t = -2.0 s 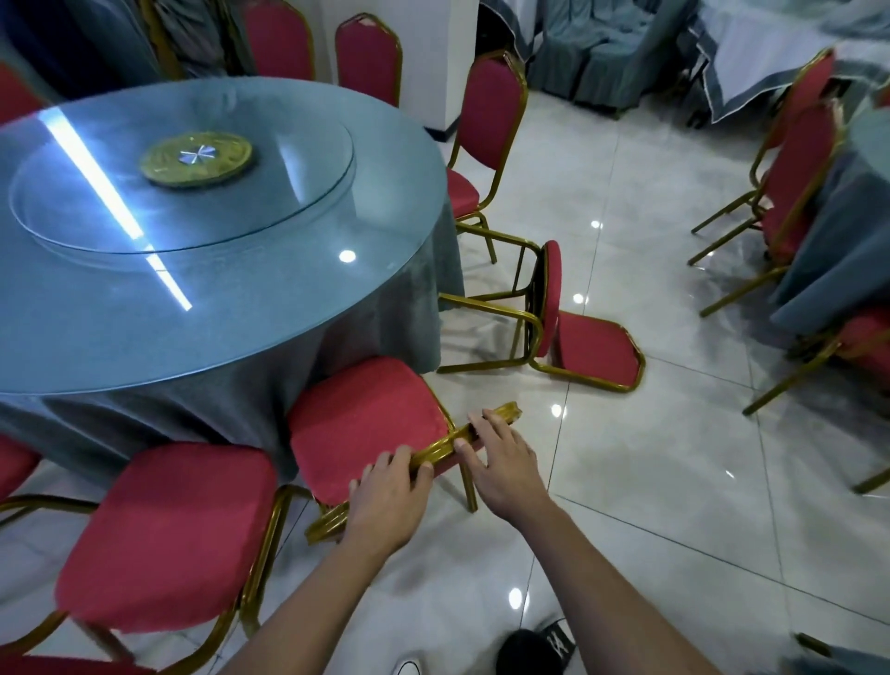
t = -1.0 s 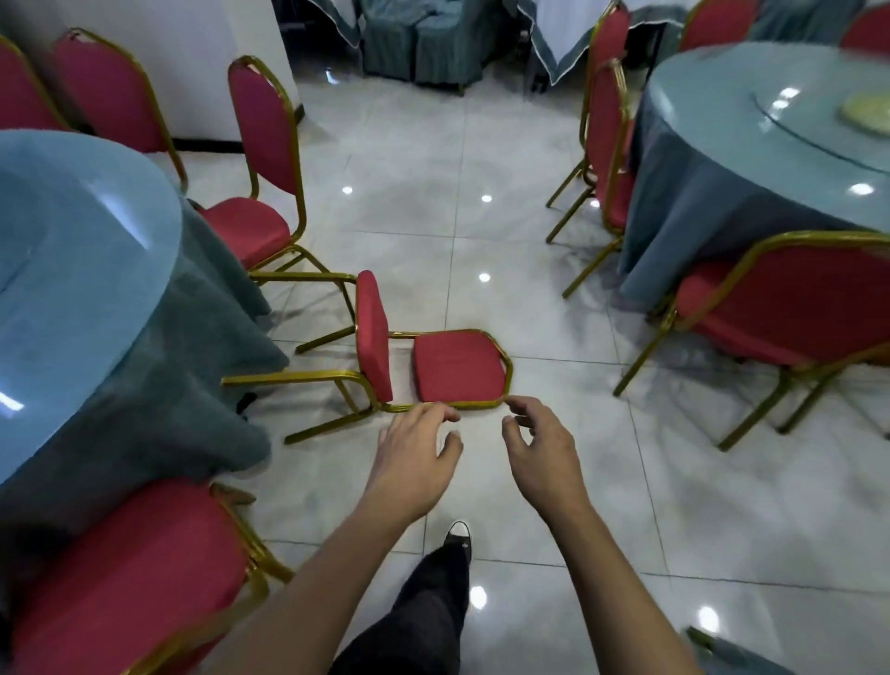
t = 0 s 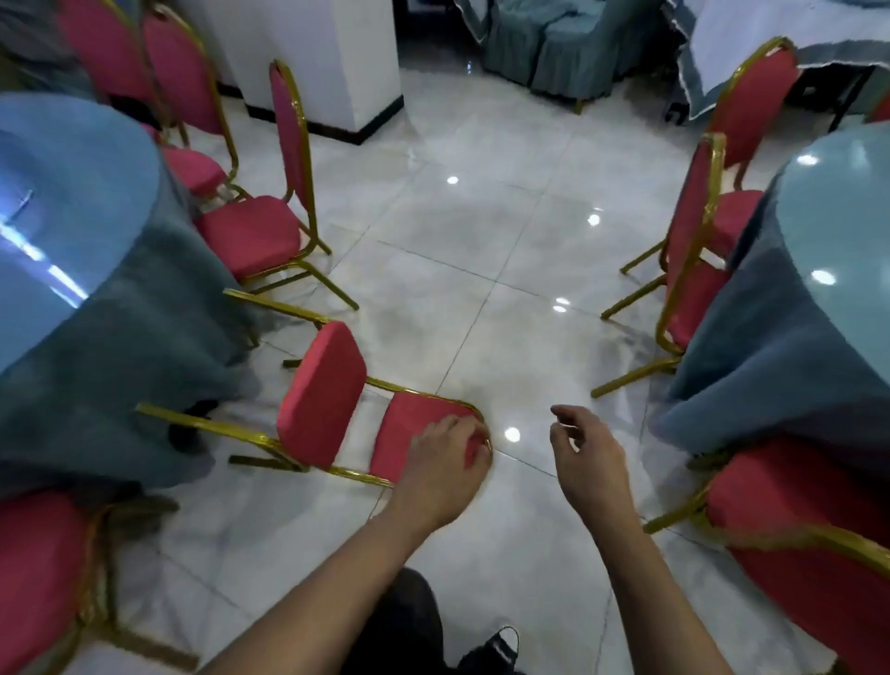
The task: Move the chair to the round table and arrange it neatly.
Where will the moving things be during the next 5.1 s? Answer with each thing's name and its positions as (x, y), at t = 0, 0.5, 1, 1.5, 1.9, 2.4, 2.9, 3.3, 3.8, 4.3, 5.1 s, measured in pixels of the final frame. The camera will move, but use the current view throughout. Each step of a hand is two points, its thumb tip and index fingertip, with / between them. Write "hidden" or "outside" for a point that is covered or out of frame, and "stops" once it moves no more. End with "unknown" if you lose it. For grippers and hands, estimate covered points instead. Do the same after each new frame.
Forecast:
red chair with gold frame: (348, 415) (348, 415) (348, 415) (348, 415) (348, 415) (402, 432) (383, 373) (369, 324) (292, 315) (257, 314) (175, 286)
left hand: (484, 443)/(487, 437) (446, 339)/(447, 334) (405, 342)/(404, 338) (473, 415)/(454, 417) (458, 472)/(441, 476) (448, 476)/(425, 490) (440, 432)/(425, 460) (417, 338)/(406, 361) (331, 291)/(299, 305) (276, 285)/(239, 293) (147, 267)/(124, 287)
right hand: (556, 424)/(551, 408) (488, 316)/(476, 309) (440, 300)/(429, 300) (460, 358)/(450, 358) (453, 402)/(448, 396) (447, 406)/(454, 399) (439, 340)/(450, 337) (420, 269)/(431, 269) (348, 238)/(340, 239) (304, 233)/(296, 229) (193, 217)/(197, 217)

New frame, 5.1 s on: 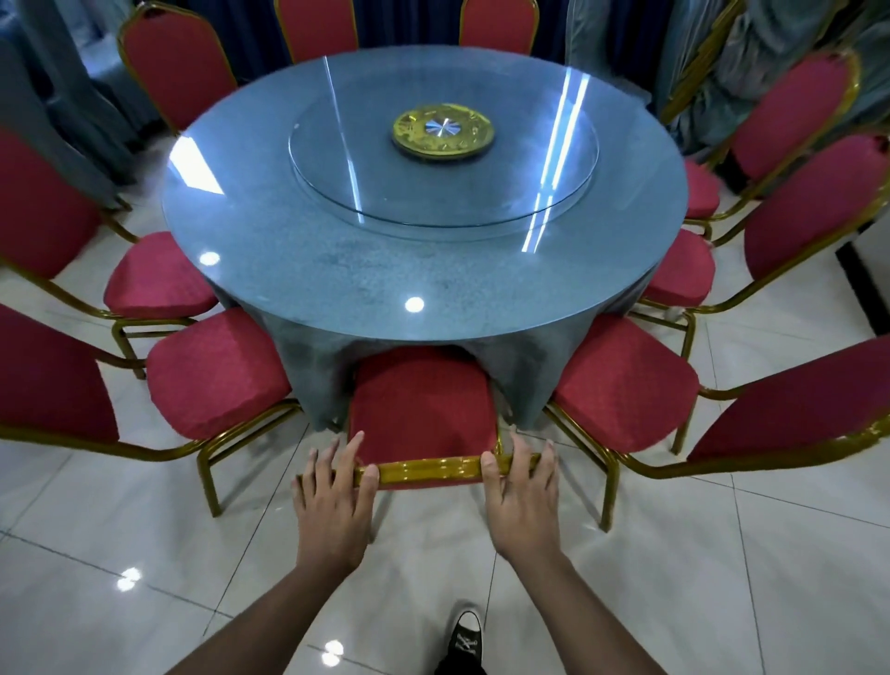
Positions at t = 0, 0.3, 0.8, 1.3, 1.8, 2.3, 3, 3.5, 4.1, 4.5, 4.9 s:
red chair with gold frame: (424, 438) (434, 426) (438, 452) (452, 427) (428, 446) (477, 461) (525, 454) (571, 472) (395, 454) stops
left hand: (364, 466)/(356, 432) (366, 464)/(362, 435) (350, 471)/(351, 457) (393, 434)/(393, 422) (426, 462)/(427, 455) (538, 478)/(520, 439) (550, 440)/(505, 429) (594, 442)/(572, 430) (857, 418)/(844, 405) outside outside
right hand: (487, 457)/(513, 435) (491, 456)/(506, 450) (491, 499)/(504, 485) (536, 440)/(542, 423) (525, 465)/(525, 455) (627, 479)/(630, 449) (692, 492)/(682, 458) (769, 493)/(758, 463) outside outside outside

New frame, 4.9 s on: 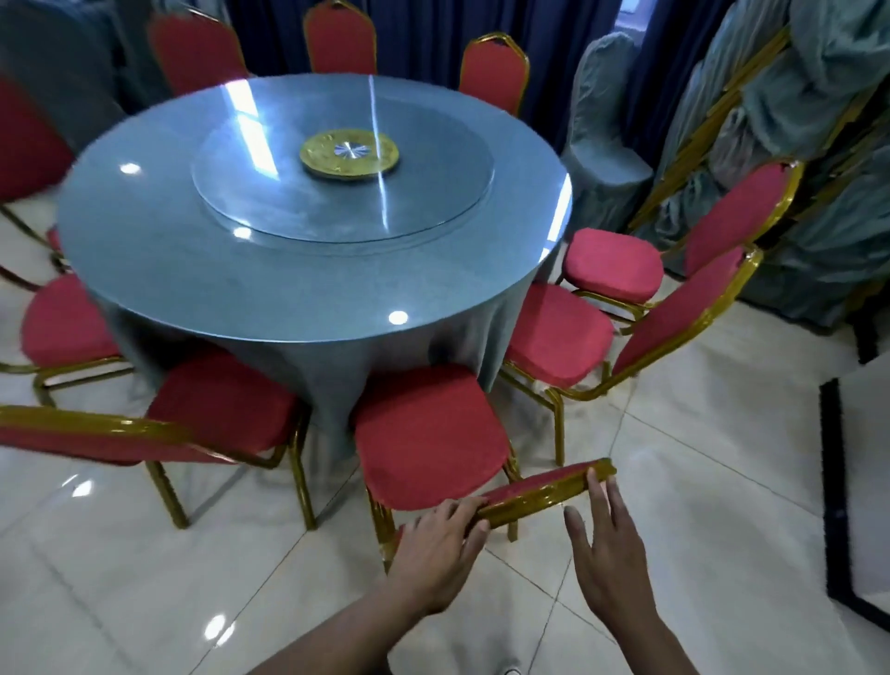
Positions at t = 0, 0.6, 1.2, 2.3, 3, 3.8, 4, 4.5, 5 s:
red chair with gold frame: (459, 473) (435, 420) (422, 393) (434, 402) stops
red chair with gold frame: (612, 334) (612, 334) (612, 334) (612, 334) (622, 321) (590, 300) stops
left hand: (488, 519)/(491, 496) (465, 434)/(449, 415) (427, 365)/(415, 367) (736, 290)/(730, 287) (755, 259)/(743, 253) (710, 228)/(680, 228) (702, 230)/(674, 230) (713, 207)/(695, 223) (726, 194)/(714, 199)
right hand: (569, 510)/(590, 472) (542, 418)/(556, 381) (505, 359)/(512, 330) (758, 285)/(751, 267) (764, 250)/(753, 239) (713, 200)/(685, 203) (703, 204)/(681, 205) (709, 205)/(692, 210) (737, 186)/(722, 180)

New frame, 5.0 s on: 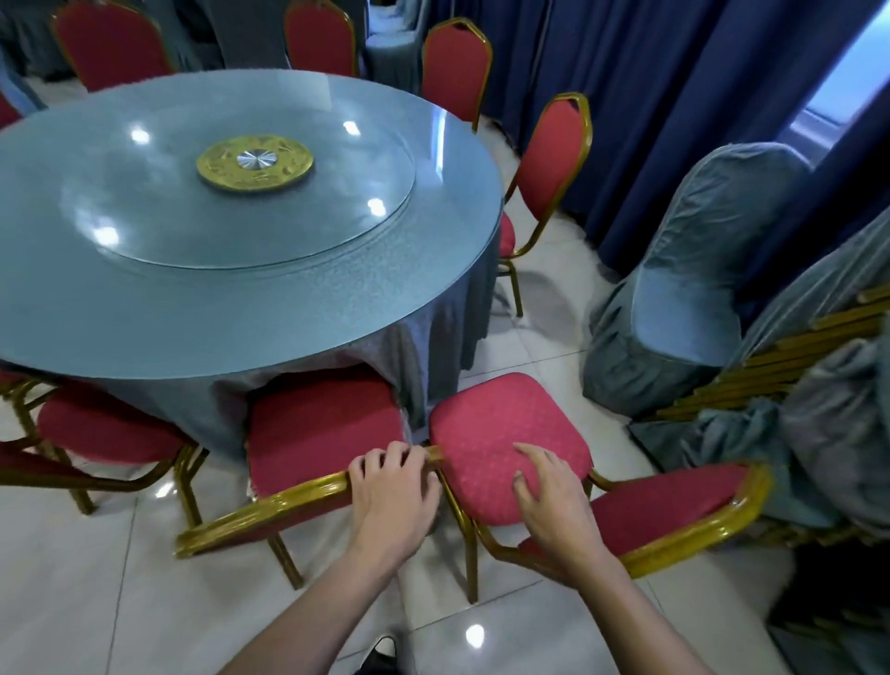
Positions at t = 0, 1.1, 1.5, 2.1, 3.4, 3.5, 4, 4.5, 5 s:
red chair with gold frame: (313, 466) (365, 453) stops
red chair with gold frame: (570, 480) (548, 404) (523, 357) (500, 306) (528, 236) stops
red chair with gold frame: (545, 167) (545, 167) (545, 167) (545, 167) (545, 167) (545, 167) (538, 164) (526, 187) (517, 197)
left hand: (430, 470)/(425, 462) (671, 402)/(640, 383) (629, 322)/(600, 316) (572, 262)/(556, 267) (597, 120)/(595, 119) (596, 118)/(595, 117) (595, 107)/(582, 109) (581, 98)/(569, 113) (572, 107)/(574, 114)
right hand: (517, 470)/(514, 442) (693, 360)/(678, 336) (639, 287)/(623, 276) (588, 232)/(569, 229) (606, 100)/(598, 93) (603, 96)/(595, 89) (580, 88)/(570, 85) (564, 91)/(550, 104) (566, 88)/(546, 101)

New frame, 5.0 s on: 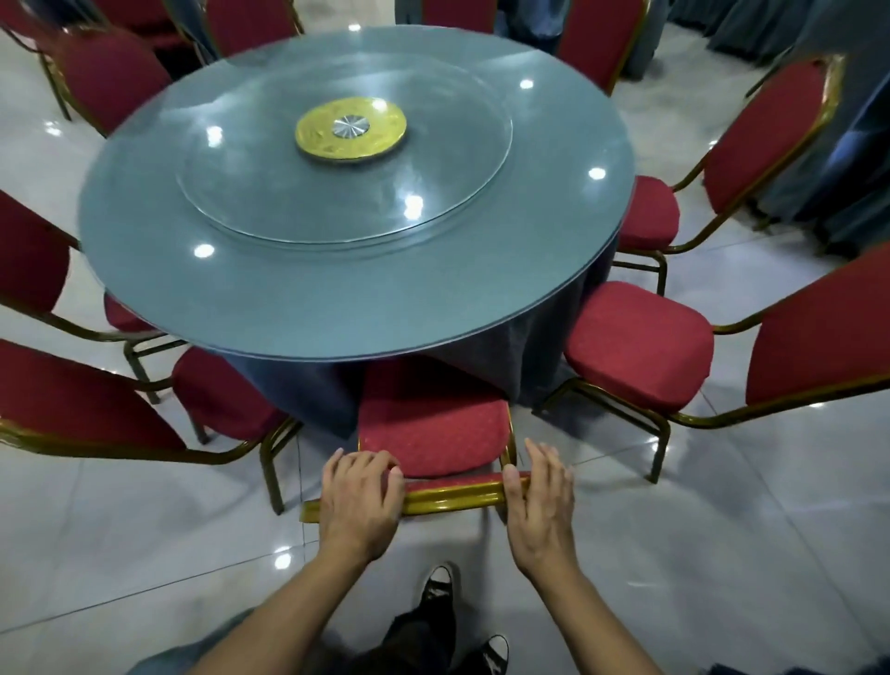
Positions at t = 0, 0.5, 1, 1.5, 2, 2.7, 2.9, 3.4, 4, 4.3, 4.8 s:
red chair with gold frame: (434, 457) (424, 457) (461, 439) stops
red chair with gold frame: (709, 355) (709, 355) (709, 355) (709, 355) (709, 355) (728, 337) (722, 348) (692, 340) (607, 311) (623, 313) (628, 324)
left hand: (395, 465)/(398, 483) (532, 466)/(535, 463) (761, 444)/(763, 443) outside outside outside outside outside (802, 239)/(772, 253) (844, 186)/(820, 183) outside/(870, 89)
right hand: (515, 471)/(526, 441) (573, 453)/(565, 433) (836, 435)/(828, 414) outside outside outside outside outside/(887, 227) (815, 204)/(772, 207) (833, 183)/(806, 169) (888, 86)/(873, 65)

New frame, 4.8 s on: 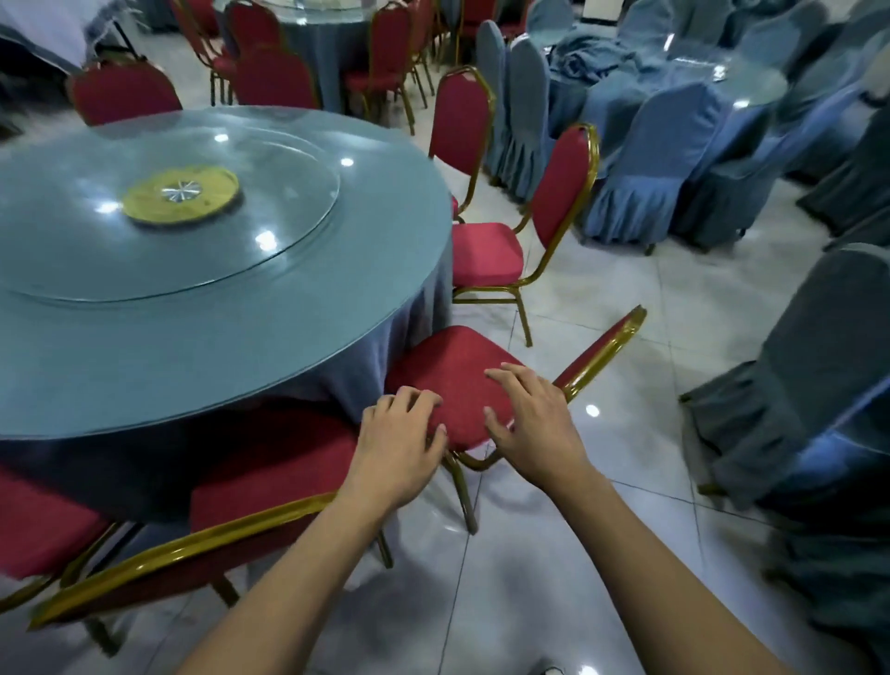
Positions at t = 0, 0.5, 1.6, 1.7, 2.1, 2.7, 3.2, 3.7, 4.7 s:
red chair with gold frame: (501, 383) (517, 379) (501, 384) (498, 378) (472, 358) (456, 350) (458, 359) stops
left hand: (443, 424)/(440, 399) (610, 379)/(602, 361) (639, 311)/(605, 306) (637, 300)/(602, 298) (593, 270)/(564, 272) (558, 256)/(534, 267) (587, 205)/(579, 205) (627, 140)/(621, 140) (599, 123)/(581, 144)
right hand: (486, 408)/(490, 369) (650, 360)/(649, 331) (660, 299)/(628, 288) (650, 289)/(621, 277) (598, 265)/(580, 245) (568, 247)/(546, 235) (592, 194)/(573, 181) (628, 137)/(618, 123) (588, 123)/(574, 120)

